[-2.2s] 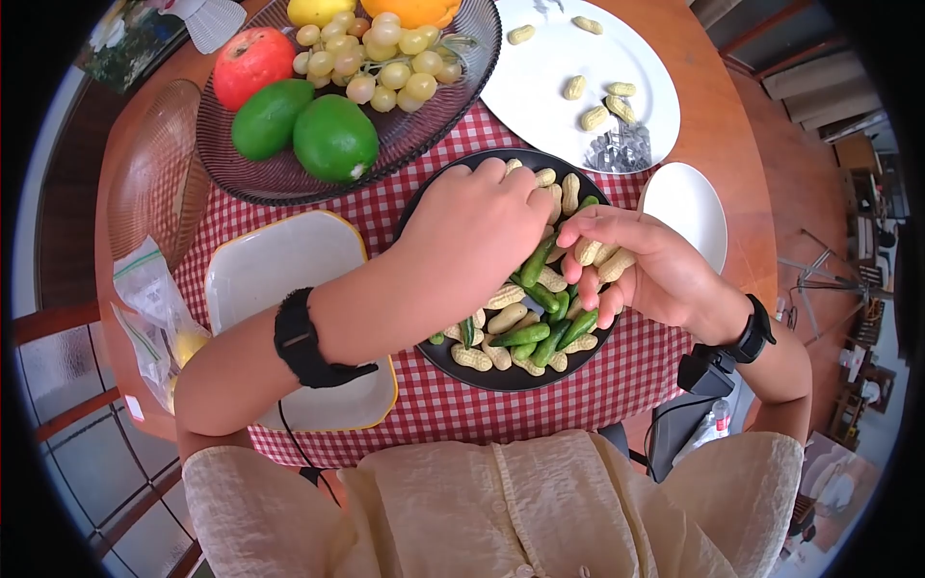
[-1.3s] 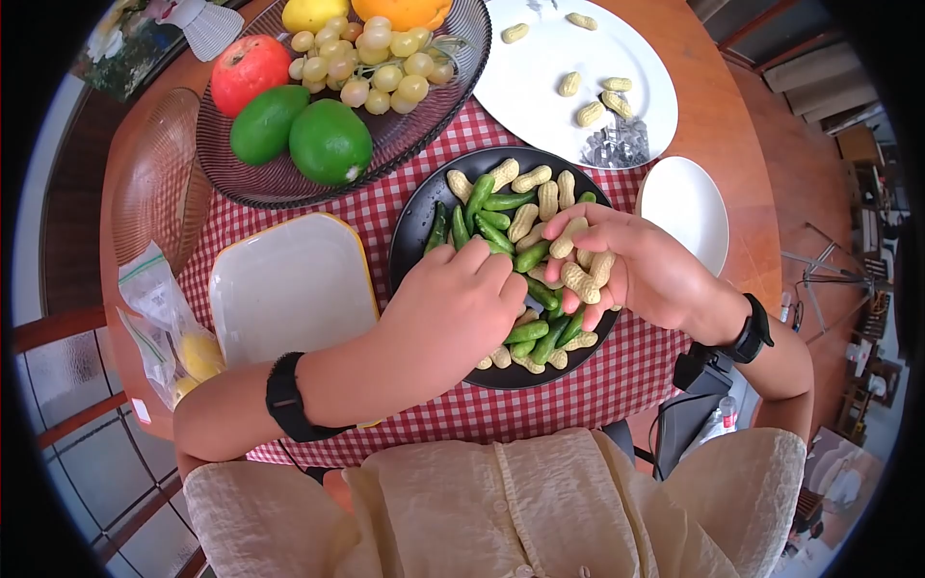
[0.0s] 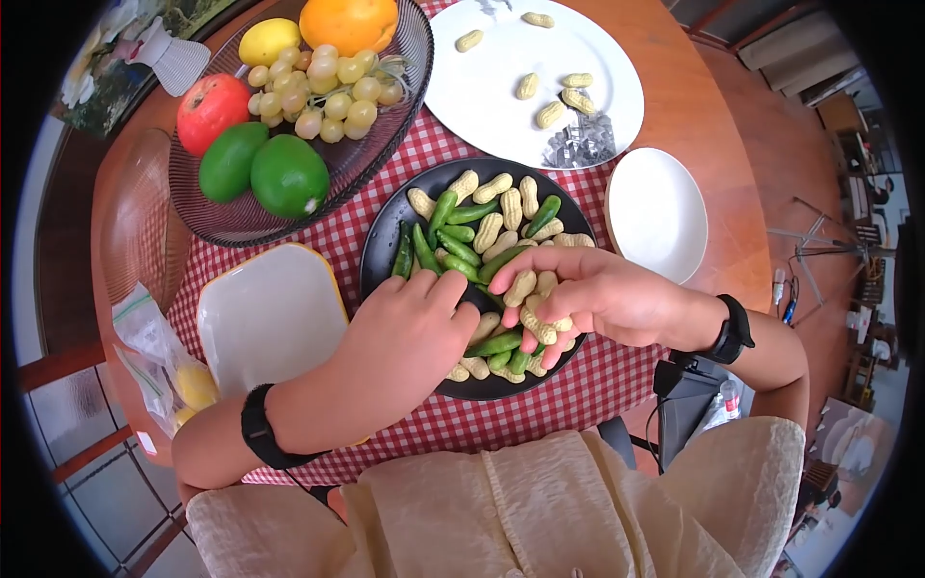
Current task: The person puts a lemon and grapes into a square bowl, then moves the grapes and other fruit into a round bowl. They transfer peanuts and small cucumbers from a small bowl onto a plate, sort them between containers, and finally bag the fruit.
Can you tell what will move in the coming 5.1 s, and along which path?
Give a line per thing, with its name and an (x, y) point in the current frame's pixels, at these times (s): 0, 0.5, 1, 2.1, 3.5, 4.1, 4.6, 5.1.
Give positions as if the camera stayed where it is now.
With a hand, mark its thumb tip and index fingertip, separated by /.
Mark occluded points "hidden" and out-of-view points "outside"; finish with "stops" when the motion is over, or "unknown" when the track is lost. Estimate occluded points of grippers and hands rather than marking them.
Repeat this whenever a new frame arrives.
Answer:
handful of peanuts: (536, 302) (581, 135) (571, 79) hidden hidden hidden hidden hidden
handful of peanuts: hidden hidden hidden hidden (484, 240) (456, 239) (456, 243) (500, 274)
left hand: (436, 339)/(456, 320) (435, 337)/(448, 318) (439, 338)/(450, 323) (490, 248)/(474, 226) (481, 207)/(513, 219) (443, 176)/(499, 197) (447, 183)/(493, 208) (484, 192)/(537, 226)
right hand: (539, 316)/(496, 293) (568, 137)/(539, 120) (587, 49)/(563, 57) (540, 248)/(498, 200) (527, 249)/(538, 202) (617, 310)/(580, 290) (610, 309)/(599, 296) (525, 311)/(498, 253)

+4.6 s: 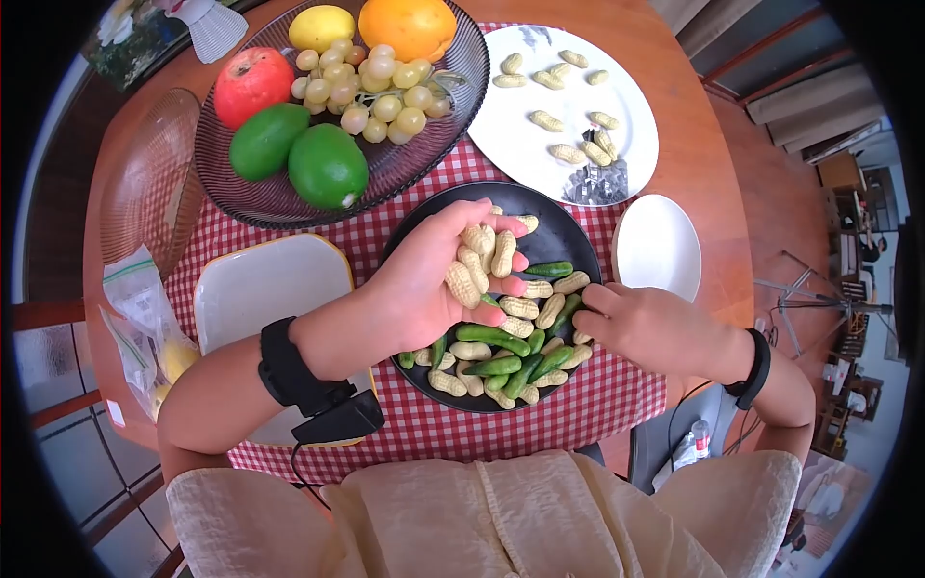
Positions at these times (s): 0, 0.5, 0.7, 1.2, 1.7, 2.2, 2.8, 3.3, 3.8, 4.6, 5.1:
handful of peanuts: (481, 260) (518, 294) (505, 279) (478, 276) (472, 270) (468, 280) (568, 163) (574, 129) hidden hidden hidden
left hand: (482, 202)/(519, 232) (516, 217)/(557, 254) (511, 222)/(546, 249) (492, 223)/(517, 236) (460, 218)/(510, 238) (458, 223)/(504, 248) (565, 118)/(586, 130) (591, 79)/(584, 91) (604, 152)/(588, 132) (485, 342)/(500, 318) (480, 396)/(508, 377)
right hand: (609, 338)/(601, 326) (548, 330)/(532, 274) (580, 293)/(574, 240) (522, 334)/(507, 294) (531, 306)/(516, 279) (552, 268)/(540, 241) (580, 115)/(557, 133) (611, 67)/(579, 82) (604, 153)/(588, 136) (559, 336)/(553, 307) (568, 365)/(558, 344)

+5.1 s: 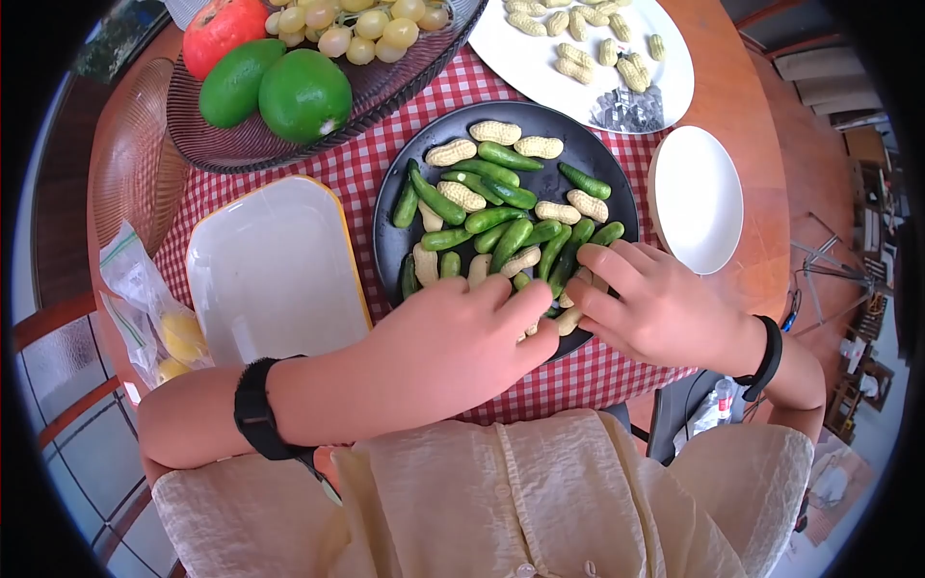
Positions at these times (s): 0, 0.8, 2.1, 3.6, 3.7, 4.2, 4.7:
handful of peanuts: (528, 331) (535, 324) (509, 318) (624, 26) hidden hidden hidden
handful of peanuts: (574, 301) (572, 291) (586, 260) (657, 40) hidden hidden hidden
left hand: (498, 352)/(531, 330) (503, 341)/(551, 336) (544, 299)/(553, 291) outside outside (404, 267)/(428, 239) (440, 291)/(447, 246)
right hand: (601, 316)/(589, 291) (603, 299)/(579, 268) (611, 278)/(579, 243) outside/(650, 2) (693, 6)/(652, 10) (584, 221)/(560, 191) (581, 200)/(555, 169)

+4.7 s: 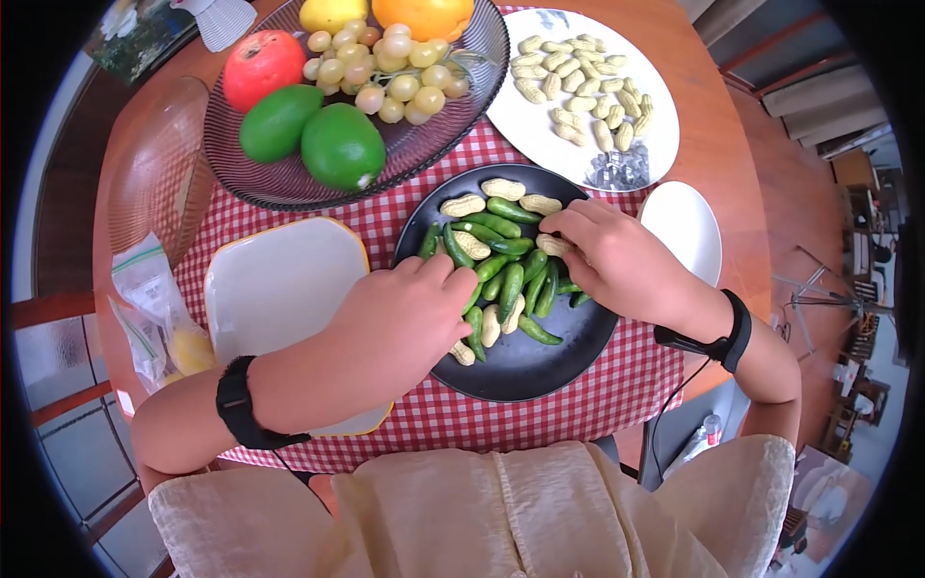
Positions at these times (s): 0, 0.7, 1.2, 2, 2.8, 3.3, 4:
handful of peanuts: hidden hidden (483, 180) (507, 191) (482, 259) (449, 314) (489, 331)
handful of peanuts: (555, 244) (537, 214) (537, 225) (585, 256) (585, 265) (569, 296) (529, 314)
left hand: (450, 330)/(457, 291) (467, 232)/(487, 208) (462, 224)/(505, 180) (480, 222)/(507, 202) (497, 244)/(512, 263) (457, 362)/(465, 347) (451, 362)/(466, 351)
right hand: (573, 253)/(552, 227) (552, 228)/(541, 199) (563, 246)/(541, 216) (600, 267)/(584, 244) (589, 267)/(587, 257) (551, 322)/(563, 316) (542, 331)/(533, 322)

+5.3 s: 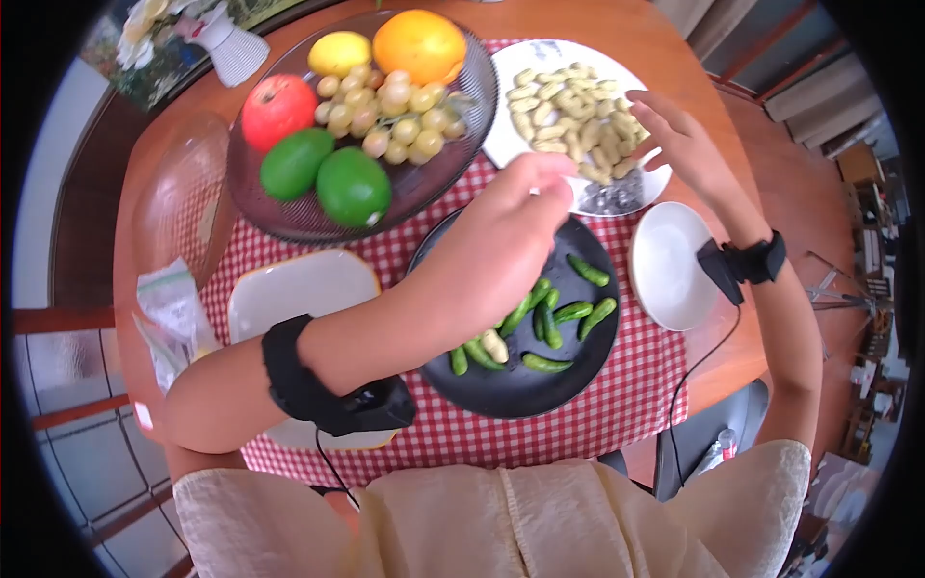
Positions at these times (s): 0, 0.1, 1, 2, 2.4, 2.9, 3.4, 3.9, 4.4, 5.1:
peanut in shell: hidden hidden (468, 265) (478, 260) (535, 271) (627, 128) hidden hidden hidden hidden
peanut in shell: (494, 345) (494, 345) (494, 345) hidden hidden (577, 139) hidden hidden hidden hidden
left hand: (564, 188)/(573, 178) (529, 272)/(540, 275) (434, 332)/(446, 316) (478, 370)/(478, 359) (481, 373)/(488, 364) (581, 153)/(571, 143) (570, 204)/(586, 163) (556, 171)/(550, 112) (576, 182)/(545, 120) (562, 194)/(539, 129)
right hand: (637, 106)/(627, 102) (623, 136)/(619, 124) (481, 281)/(500, 260) (507, 270)/(491, 246) (545, 292)/(520, 275) (624, 144)/(628, 138) (594, 150)/(578, 95) (613, 90)/(588, 65) (565, 89)/(549, 55) (610, 39)/(596, 40)

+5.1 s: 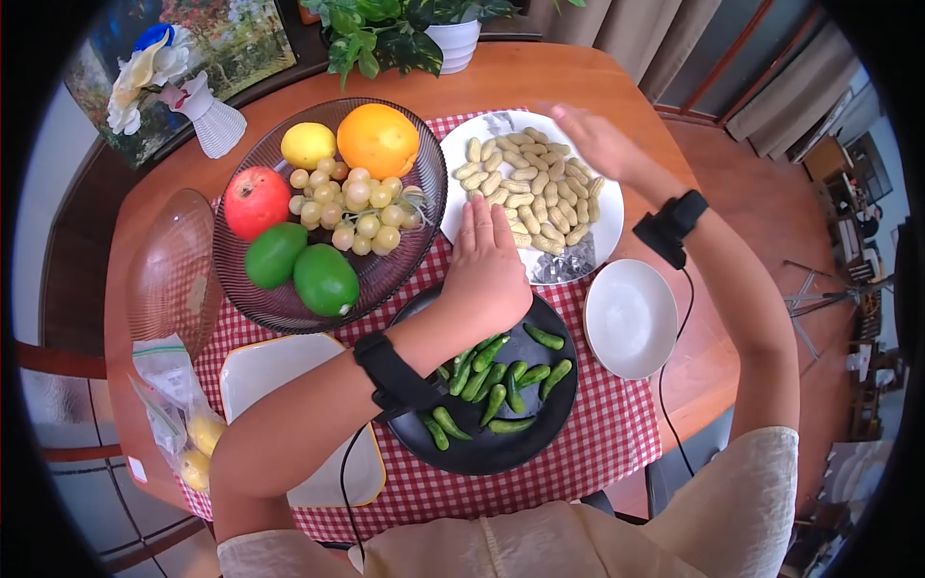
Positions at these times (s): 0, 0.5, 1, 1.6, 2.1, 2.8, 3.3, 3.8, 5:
left hand: (514, 268)/(490, 208) (509, 300)/(493, 236) (503, 322)/(494, 250) (473, 346)/(470, 266) (460, 356)/(462, 265) (445, 351)/(448, 252) (381, 346)/(383, 252) (409, 417)/(429, 373) (426, 392)/(439, 375)
right hand: (552, 111)/(542, 109) (588, 173)/(598, 186) (469, 168)/(485, 121) (498, 210)/(493, 157) (515, 215)/(508, 158) (520, 199)/(508, 154) (478, 154)/(474, 141) (545, 333)/(528, 304) (522, 388)/(494, 361)

